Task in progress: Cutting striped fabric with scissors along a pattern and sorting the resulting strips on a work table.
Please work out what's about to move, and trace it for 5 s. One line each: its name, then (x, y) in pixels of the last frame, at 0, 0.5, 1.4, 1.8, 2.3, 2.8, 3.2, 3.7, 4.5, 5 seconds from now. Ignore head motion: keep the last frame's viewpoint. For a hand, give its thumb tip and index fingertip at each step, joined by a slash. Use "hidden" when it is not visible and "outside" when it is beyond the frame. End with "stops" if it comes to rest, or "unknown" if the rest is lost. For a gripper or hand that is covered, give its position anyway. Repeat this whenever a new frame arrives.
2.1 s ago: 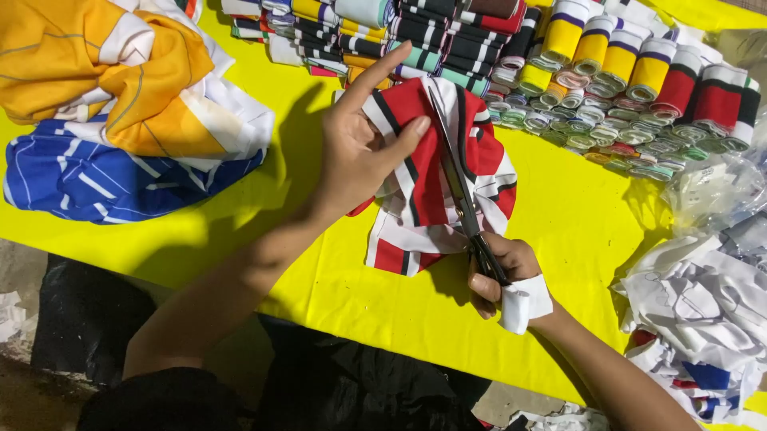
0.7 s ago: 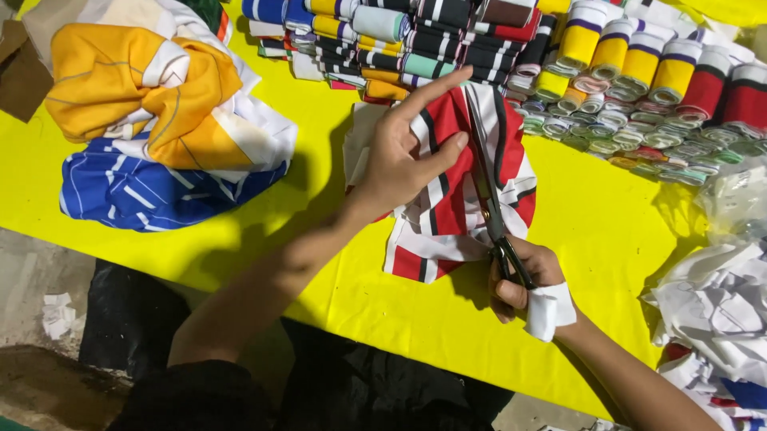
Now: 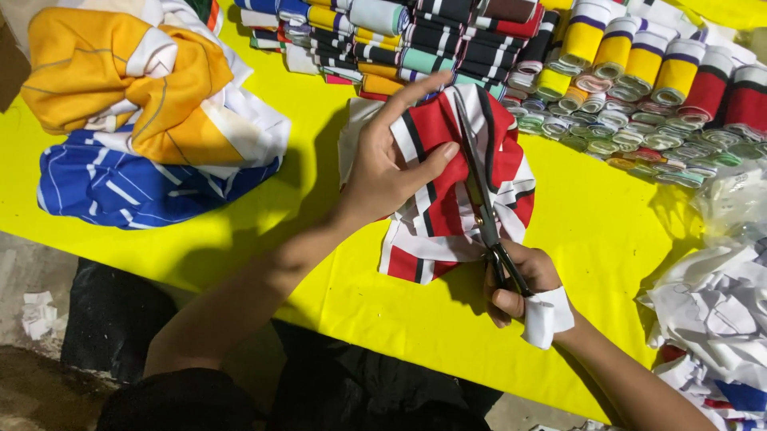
left hand: (454, 146)/(444, 77) (456, 153)/(454, 82) (456, 158)/(451, 81) (460, 164)/(449, 74) (457, 164)/(450, 76) (431, 117)/(428, 79) (451, 142)/(432, 70) (459, 154)/(440, 77) stops
right hand: (496, 298)/(494, 290) (493, 294)/(498, 292) (485, 285)/(498, 289) (497, 293)/(497, 291) (492, 287)/(493, 286) (489, 285)/(496, 289) (501, 299)/(497, 293) (496, 298)/(494, 292) (498, 299)/(493, 293) (492, 293)/(494, 292)

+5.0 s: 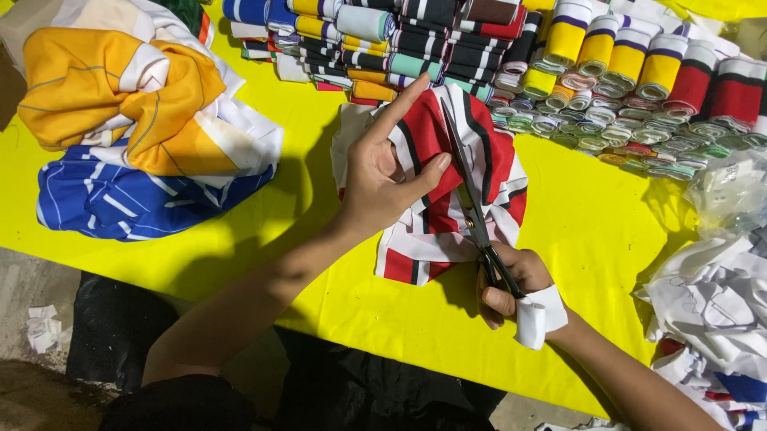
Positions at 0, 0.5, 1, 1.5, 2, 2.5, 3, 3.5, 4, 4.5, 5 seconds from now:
left hand: (447, 157)/(420, 80) (448, 160)/(421, 84) (454, 168)/(426, 88) (454, 170)/(425, 90) (455, 173)/(428, 88) (426, 136)/(427, 94) (446, 160)/(424, 79) (451, 168)/(432, 83) (451, 169)/(430, 85) (428, 139)/(433, 90) (445, 161)/(433, 79)
right hand: (483, 293)/(487, 292) (485, 293)/(486, 294) (492, 298)/(488, 293) (484, 291)/(488, 292) (486, 290)/(487, 292) (483, 290)/(477, 282) (490, 297)/(489, 293) (492, 299)/(489, 294) (486, 294)/(486, 291) (485, 291)/(484, 289) (494, 304)/(486, 295)

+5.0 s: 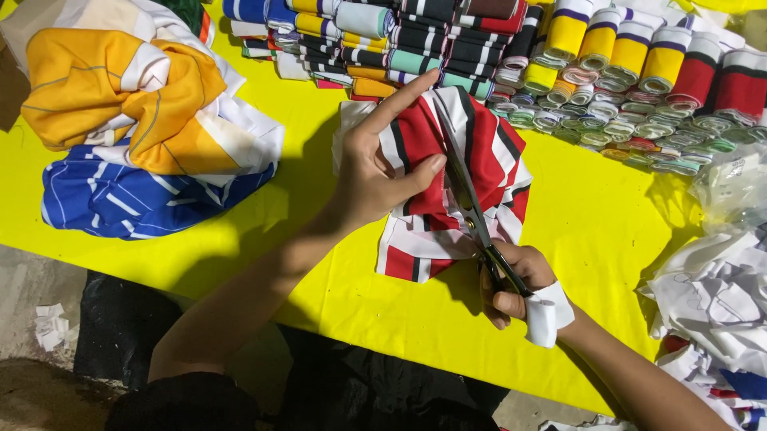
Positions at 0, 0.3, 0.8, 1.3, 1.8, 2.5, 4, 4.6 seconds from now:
left hand: (446, 157)/(432, 74) (446, 162)/(431, 80) (448, 163)/(431, 78) (435, 150)/(430, 77) (431, 145)/(419, 82) (443, 163)/(424, 77) (429, 133)/(430, 82) (442, 159)/(423, 76)
right hand: (496, 301)/(488, 292) (494, 300)/(487, 291) (487, 295)/(487, 290) (486, 289)/(491, 291) (495, 299)/(487, 292) (488, 297)/(488, 291) (480, 287)/(489, 290) (492, 297)/(489, 291)

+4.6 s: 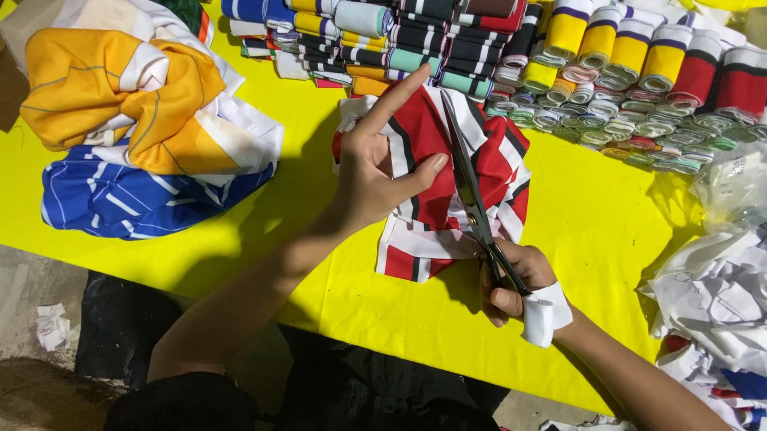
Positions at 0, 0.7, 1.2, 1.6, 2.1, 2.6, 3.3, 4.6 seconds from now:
left hand: (442, 158)/(422, 74) (444, 158)/(422, 71) (446, 162)/(423, 75) (449, 165)/(425, 75) (452, 170)/(429, 80) (451, 171)/(431, 81) (438, 147)/(426, 80) (448, 164)/(428, 79)

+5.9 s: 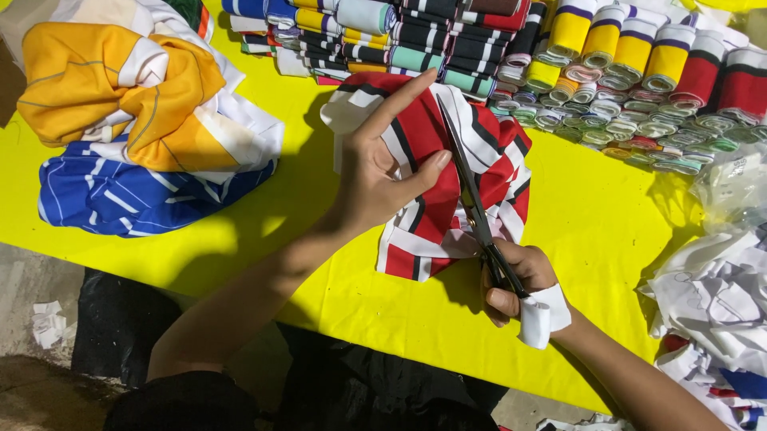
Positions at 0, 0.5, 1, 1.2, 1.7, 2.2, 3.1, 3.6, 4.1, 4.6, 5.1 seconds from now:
left hand: (445, 154)/(430, 80) (450, 157)/(427, 76) (451, 160)/(429, 78) (453, 161)/(429, 77) (456, 167)/(431, 78) (430, 133)/(430, 86) (445, 159)/(430, 83) (444, 161)/(428, 81) (448, 167)/(433, 83) (427, 126)/(422, 80) (439, 148)/(430, 84)

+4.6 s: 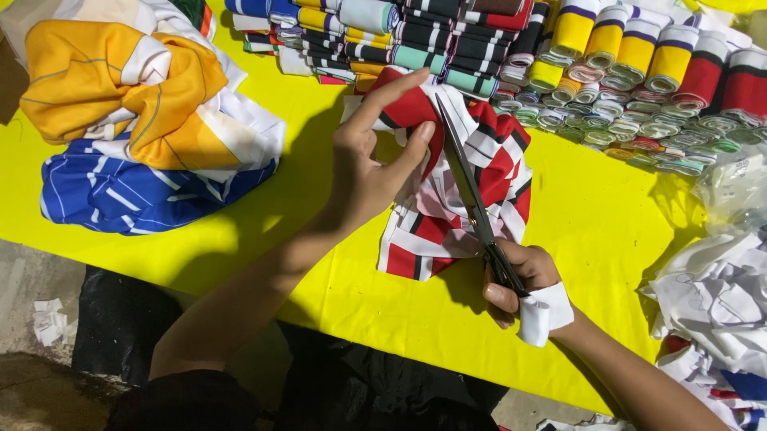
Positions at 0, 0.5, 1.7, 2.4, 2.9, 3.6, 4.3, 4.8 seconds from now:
left hand: (429, 124)/(425, 78) (441, 147)/(433, 83) (444, 152)/(434, 80) (448, 158)/(430, 77) (452, 162)/(435, 76) (454, 168)/(438, 79) (446, 155)/(439, 88) (449, 153)/(437, 84)

